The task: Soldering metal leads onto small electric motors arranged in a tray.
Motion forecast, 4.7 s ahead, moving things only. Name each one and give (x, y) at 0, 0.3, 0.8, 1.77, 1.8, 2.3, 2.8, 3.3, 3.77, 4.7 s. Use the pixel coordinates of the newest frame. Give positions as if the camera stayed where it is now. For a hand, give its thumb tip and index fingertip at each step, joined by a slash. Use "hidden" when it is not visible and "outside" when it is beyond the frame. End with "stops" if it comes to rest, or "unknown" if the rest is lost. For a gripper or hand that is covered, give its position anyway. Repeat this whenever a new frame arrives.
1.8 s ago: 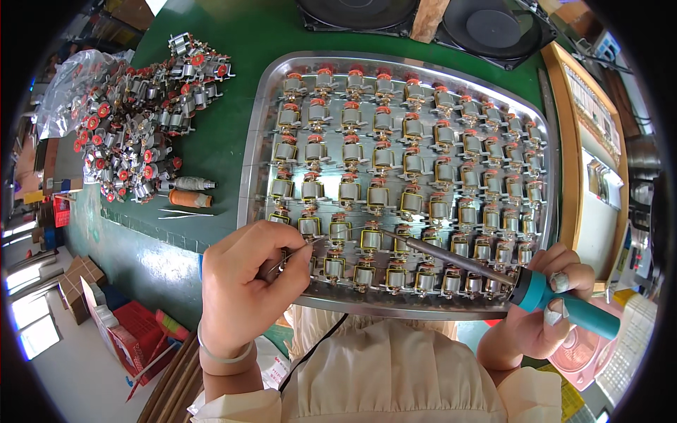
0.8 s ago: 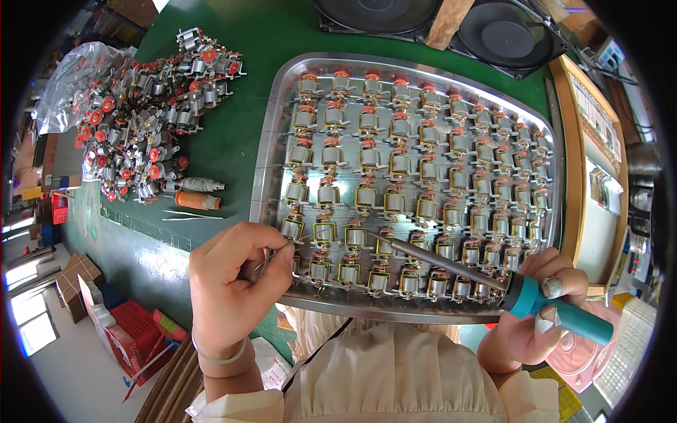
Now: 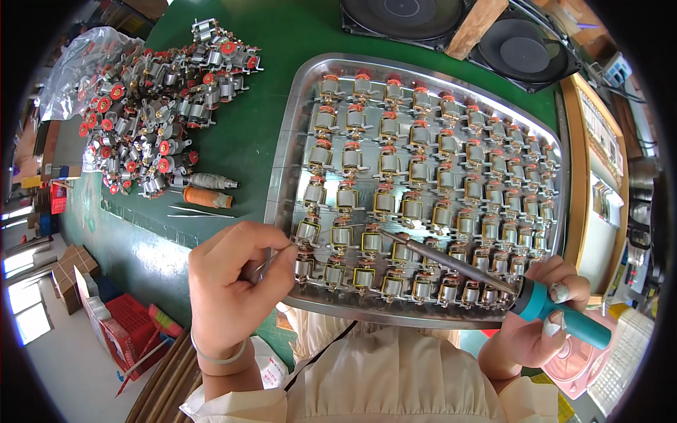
teal-handled soldering iron: (527, 298) (505, 297) (495, 290) (526, 295) (525, 295) (534, 292) (576, 308) (600, 337) (602, 341) (638, 263)
thin silver solder wire: (294, 244) (278, 243) (285, 244) (323, 244) (321, 243) (294, 242) (218, 198) (131, 248) (107, 341) (126, 249)
left hand: (285, 253)/(277, 249) (268, 253)/(260, 249) (274, 252)/(266, 248) (309, 254)/(304, 250) unknown
right hand: (552, 318)/(554, 292) (535, 319)/(536, 289) (524, 310)/(528, 283) (554, 311)/(553, 288) (553, 311)/(552, 288) (563, 310)/(561, 288) (584, 324)/(596, 312) (598, 356)/(606, 351) (603, 355)/(608, 349) (649, 278)/(648, 268)

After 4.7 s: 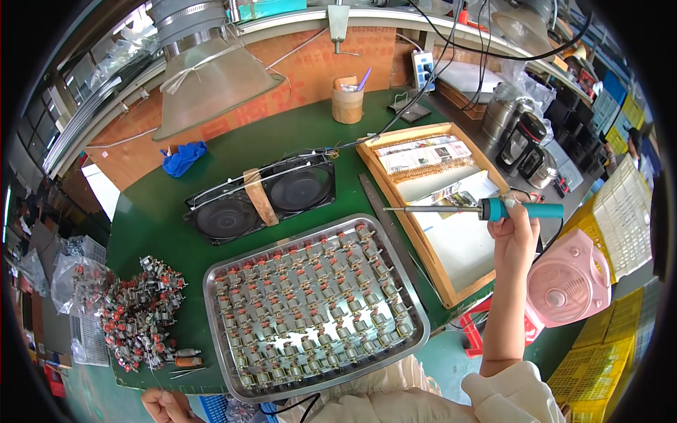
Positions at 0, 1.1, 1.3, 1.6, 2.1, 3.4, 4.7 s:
teal-handled soldering iron: (489, 209) (409, 191) (404, 182) (411, 191) (405, 183) (510, 194) (426, 213)
thin silver solder wire: (154, 379) (170, 365) (171, 364) (172, 363) (173, 360) (179, 364) (186, 358)
left hand: (160, 393)/(166, 393) (174, 386)/(177, 389) unknown
right hand: (513, 199)/(507, 196) (420, 180)/(423, 175) (418, 173)/(421, 171) (421, 180)/(425, 178) (417, 176)/(418, 171) (529, 188)/(523, 191) (437, 205)/(438, 195)

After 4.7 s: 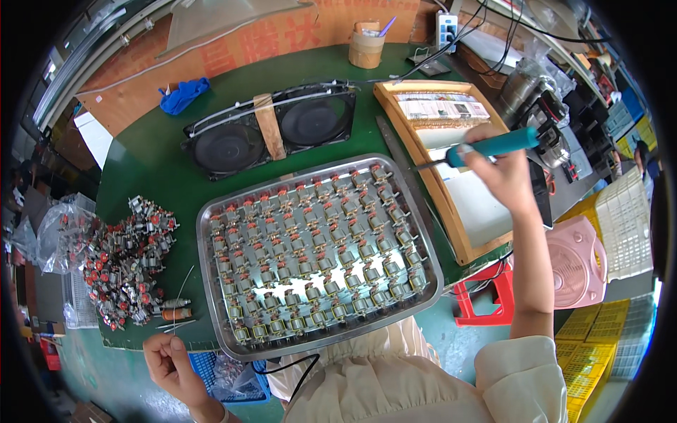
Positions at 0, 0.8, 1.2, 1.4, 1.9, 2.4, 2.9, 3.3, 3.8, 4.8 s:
teal-handled soldering iron: (455, 158) (421, 260) (395, 273) (388, 271) (363, 284) (338, 296) (325, 293) (321, 294) (366, 281) (516, 219)
thin silver solder wire: (175, 310) (216, 316) (208, 317) (204, 318) (200, 325) (201, 324) (202, 324) (203, 324) (192, 326) (367, 205)
left hand: (173, 339)/(173, 341) (206, 326)/(201, 324) (198, 328)/(193, 327) (190, 332)/(185, 331) (187, 341)/(182, 339) (189, 340)/(184, 338) unknown
right hand: (468, 150)/(469, 141) (451, 256)/(439, 236) (418, 271)/(415, 254) (408, 269)/(406, 254) (381, 288)/(385, 267) (354, 303)/(359, 283) (337, 293)/(345, 276) (331, 295)/(340, 278) (383, 284)/(386, 262) (536, 215)/(529, 203)

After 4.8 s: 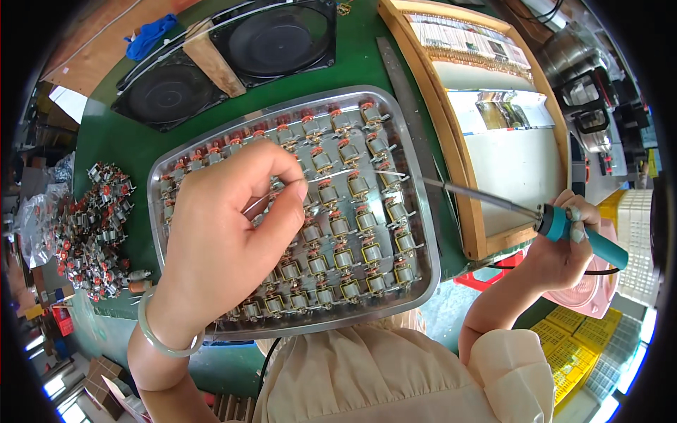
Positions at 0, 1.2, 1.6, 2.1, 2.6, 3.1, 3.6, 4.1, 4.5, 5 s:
teal-handled soldering iron: (550, 221) (530, 216) (511, 223) (504, 221) (490, 225) (485, 224) (486, 223) (486, 222) (491, 227) (459, 229)
thin silver solder wire: (328, 177) (330, 191) (304, 208) (302, 211) (277, 219) (276, 220) (269, 222) (280, 221) (253, 230) (252, 231)
left hand: (290, 195)/(283, 194) (301, 207)/(296, 203) (271, 224)/(267, 221) (273, 228)/(268, 223) (246, 236)/(242, 234) (249, 237)/(245, 232) (243, 239)/(238, 234) (254, 237)/(249, 233) (229, 248)/(223, 244) (229, 249)/(223, 245)
right hand: (576, 228)/(573, 207) (559, 219)/(553, 205) (543, 226)/(540, 207) (536, 222)/(531, 204) (524, 230)/(520, 210) (519, 226)/(515, 209) (520, 222)/(515, 208) (520, 222)/(514, 203) (525, 232)/(518, 212) (494, 232)/(489, 211)

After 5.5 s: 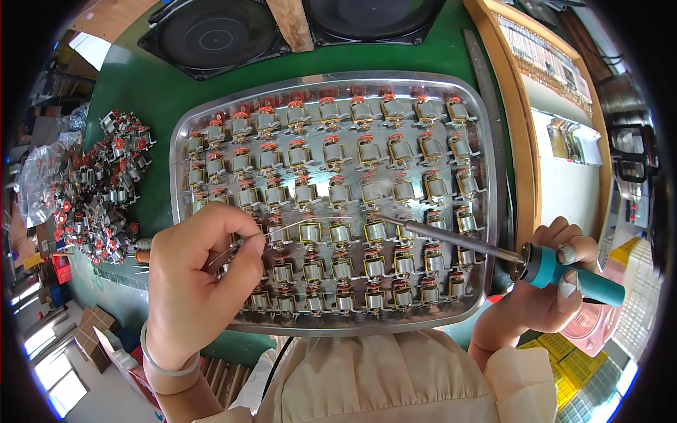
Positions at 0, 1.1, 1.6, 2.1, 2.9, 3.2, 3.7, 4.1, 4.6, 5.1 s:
teal-handled soldering iron: (535, 264) (520, 265) (478, 266) (493, 265) (438, 274) (443, 272) (440, 273) (440, 274) (446, 270) (467, 292)
thin silver solder wire: (286, 226) (260, 230) (245, 232) (232, 234) (219, 234) (220, 234) (219, 233) (220, 237) (217, 229) (139, 245)
left hand: (253, 247)/(245, 241) (228, 252)/(223, 246) (222, 249)/(217, 244) (209, 254)/(204, 250) (202, 254)/(195, 247) (202, 253)/(194, 249) (201, 251)/(195, 248) (203, 253)/(196, 251) (199, 246)/(194, 244) (140, 266)/(133, 267)
right hand: (565, 280)/(562, 254) (551, 283)/(547, 254) (515, 287)/(514, 251) (529, 286)/(524, 252) (468, 306)/(479, 257) (470, 305)/(482, 259) (471, 305)/(480, 259) (469, 304)/(480, 260) (480, 301)/(487, 256) (507, 328)/(512, 263)

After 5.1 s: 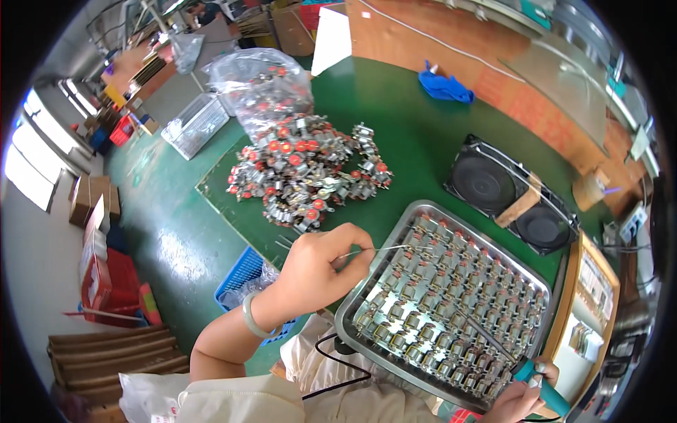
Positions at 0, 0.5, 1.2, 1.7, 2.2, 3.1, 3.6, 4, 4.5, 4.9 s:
teal-handled soldering iron: (523, 370) (520, 368) (515, 355) (511, 353) (509, 356) (513, 355) (493, 348) (491, 345) (494, 351) (476, 338)
thin silver solder wire: (388, 247) (360, 239) (398, 237) (397, 261) (402, 269) (396, 267) (377, 263) (371, 260) (364, 256) (363, 257)
left hand: (363, 256)/(361, 251) (336, 249)/(332, 246) (374, 235)/(370, 232) (376, 256)/(375, 250) (381, 264)/(383, 259) (371, 260)/(373, 254) (355, 258)/(355, 253) unknown
right hand: (539, 384)/(543, 363) (538, 380)/(541, 366) (530, 368)/(536, 358) (528, 363)/(531, 352) (526, 365)/(528, 356) (530, 361)/(530, 355) (510, 355)/(513, 350) (507, 351)/(510, 346) (510, 359)/(513, 352) (490, 346)/(497, 341)

